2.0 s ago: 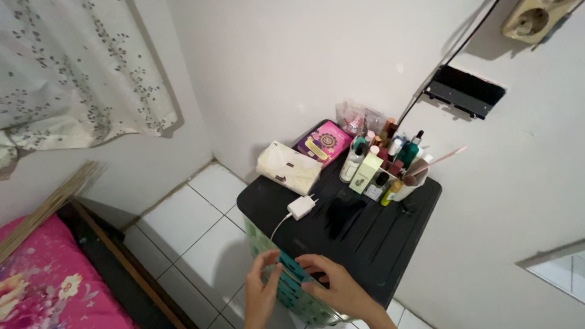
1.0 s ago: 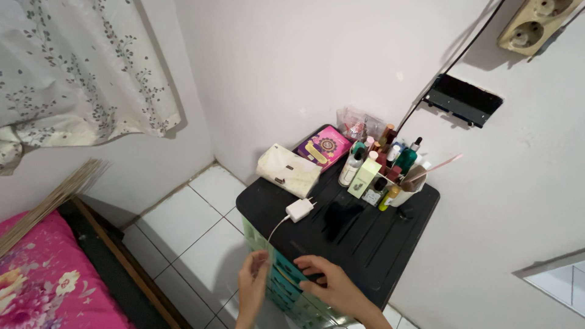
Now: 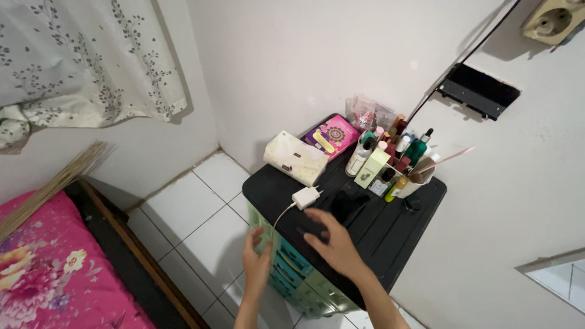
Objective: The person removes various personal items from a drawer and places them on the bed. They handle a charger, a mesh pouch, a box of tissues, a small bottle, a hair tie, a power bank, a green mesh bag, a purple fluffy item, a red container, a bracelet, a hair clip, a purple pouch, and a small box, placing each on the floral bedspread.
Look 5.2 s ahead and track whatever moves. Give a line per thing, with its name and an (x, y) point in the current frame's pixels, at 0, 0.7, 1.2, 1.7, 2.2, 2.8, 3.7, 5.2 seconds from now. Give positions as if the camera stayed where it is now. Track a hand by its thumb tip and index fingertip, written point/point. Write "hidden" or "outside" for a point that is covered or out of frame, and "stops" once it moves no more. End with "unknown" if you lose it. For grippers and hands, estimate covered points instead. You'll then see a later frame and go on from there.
white charger with cable: (305, 197) (289, 226) outside outside outside outside hidden outside
black hair claw clip: (347, 205) (347, 205) (347, 205) (347, 205) (347, 205) (347, 205) (347, 205) outside
left hand: (270, 243)/(262, 230) (249, 236)/(254, 240) (137, 313)/(115, 309) outside outside outside (148, 314)/(156, 300) outside
right hand: (307, 238)/(309, 213) (283, 220)/(284, 220) outside outside outside outside outside/(207, 318) outside

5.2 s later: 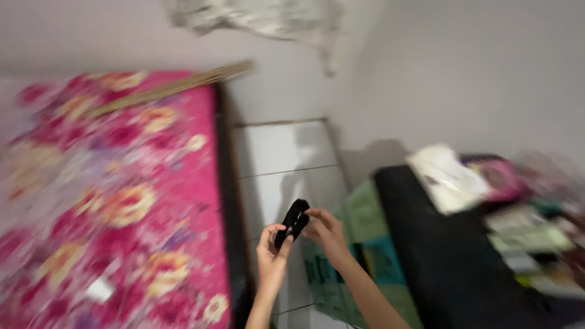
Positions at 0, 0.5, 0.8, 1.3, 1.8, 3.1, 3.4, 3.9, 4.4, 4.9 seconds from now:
black hair claw clip: (292, 223) (176, 286) (150, 281) (166, 284) stops
mint green plastic drawer: (380, 259) (380, 259) (380, 259) (380, 259) (380, 259) (413, 301) (398, 305) (355, 312) outside (359, 320)
left hand: (291, 236)/(285, 229) (168, 303)/(160, 298) (137, 295)/(130, 290) (214, 260)/(212, 253) (384, 309)/(398, 295) (338, 316)/(350, 316) (320, 324)/(330, 323) outside outside (347, 277)/(344, 269)
right hand: (314, 218)/(307, 213) (175, 278)/(169, 275) (150, 285)/(149, 267) (227, 260)/(227, 242) (389, 297)/(396, 277) outside outside outside outside (373, 283)/(371, 273)

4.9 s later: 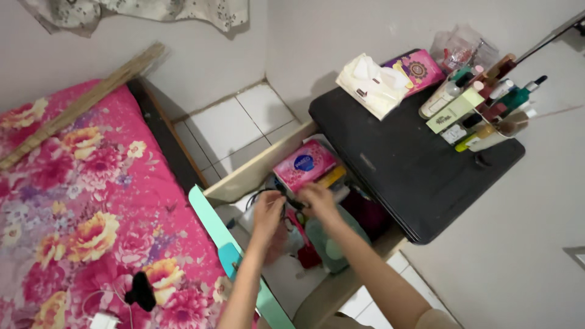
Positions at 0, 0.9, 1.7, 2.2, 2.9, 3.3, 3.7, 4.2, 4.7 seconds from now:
pink Paseo tissue pack: (304, 164) (309, 169) (269, 217) outside outside outside stops
black tray of small items: (322, 186) (322, 186) (322, 186) (322, 186) (322, 186) (322, 186) (322, 186) (322, 186) (310, 183)
left hand: (282, 198)/(279, 193) (306, 191)/(300, 192) (287, 245)/(267, 234) outside outside outside (184, 312)/(184, 297) (294, 214)/(284, 212) (296, 205)/(284, 198)
right hand: (305, 193)/(304, 186) (324, 173)/(330, 161) (302, 237)/(289, 220) outside outside outside (209, 312)/(196, 300) (337, 202)/(340, 191) (336, 177)/(347, 166)

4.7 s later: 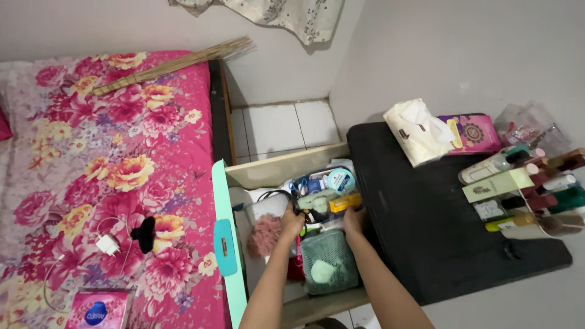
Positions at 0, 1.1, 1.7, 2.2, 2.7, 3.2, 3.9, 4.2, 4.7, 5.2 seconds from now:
black tray of small items: (324, 196) (314, 201) (299, 207) (289, 214) (262, 245) outside outside outside outside outside
left hand: (304, 212)/(296, 201) (294, 231)/(287, 222) (292, 248)/(287, 240) (283, 257)/(274, 256) (237, 289)/(247, 267) outside outside outside outside outside
right hand: (352, 201)/(368, 196) (344, 193)/(349, 190) (327, 200)/(337, 180) (324, 195)/(322, 176) (295, 211)/(282, 188) (165, 299)/(158, 264) outside outside outside outside

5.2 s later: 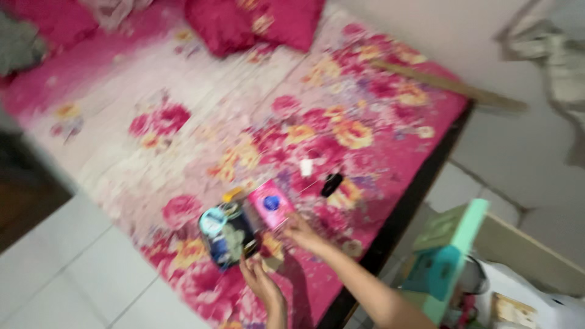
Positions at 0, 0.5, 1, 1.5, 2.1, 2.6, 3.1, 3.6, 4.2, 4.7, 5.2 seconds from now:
clear bag of white cotton pads: hidden hidden outside (514, 327) (566, 303) (456, 235) (296, 246) (283, 258) (278, 260) stops
small cream and orange box: (514, 311) (514, 311) (514, 311) (514, 311) (514, 311) (514, 311) (514, 311) (514, 311) (514, 311) (514, 311) (496, 298)
left hand: (254, 263)/(243, 257) (459, 267)/(461, 261) (504, 310)/(497, 305) (499, 322)/(491, 307) (548, 317)/(541, 302) (454, 262)/(442, 254) (301, 269)/(301, 268) (290, 269)/(274, 269) (434, 247)/(426, 232) (504, 316)/(483, 299) (501, 312)/(491, 301)
right hand: (283, 231)/(284, 213) (517, 275)/(507, 261) outside outside (581, 315)/outside (472, 255)/(476, 226) (307, 260)/(308, 241) (293, 276)/(306, 248) (458, 271)/(466, 253) (520, 318)/(552, 325) (497, 310)/(513, 309)

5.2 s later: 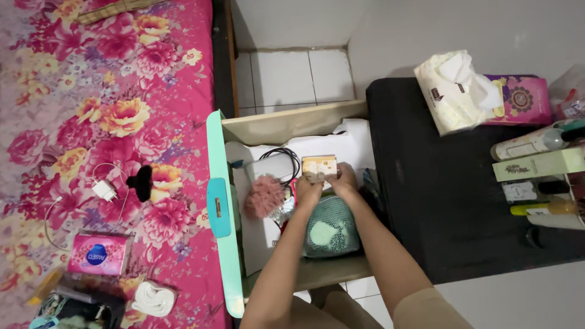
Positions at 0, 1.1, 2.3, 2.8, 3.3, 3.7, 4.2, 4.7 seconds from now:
small cream and orange box: (319, 169) (289, 183) (160, 256) (153, 255) stops
fluffy pink scrunchie: (265, 196) (265, 196) (265, 196) (265, 196) (265, 196) (265, 196) (266, 193) (274, 178)
left hand: (322, 180)/(317, 175) (272, 192)/(281, 181) (165, 260)/(164, 258) (162, 260)/(149, 256) (160, 240)/(156, 232) (269, 205)/(268, 198) (264, 202)/(267, 199) (273, 188)/(274, 189)
right hand: (325, 176)/(335, 166) (298, 179)/(294, 155) (180, 271)/(175, 251) (172, 268)/(169, 245) (162, 226)/(151, 202) (283, 192)/(273, 171) (282, 193)/(273, 188) (285, 182)/(280, 168)

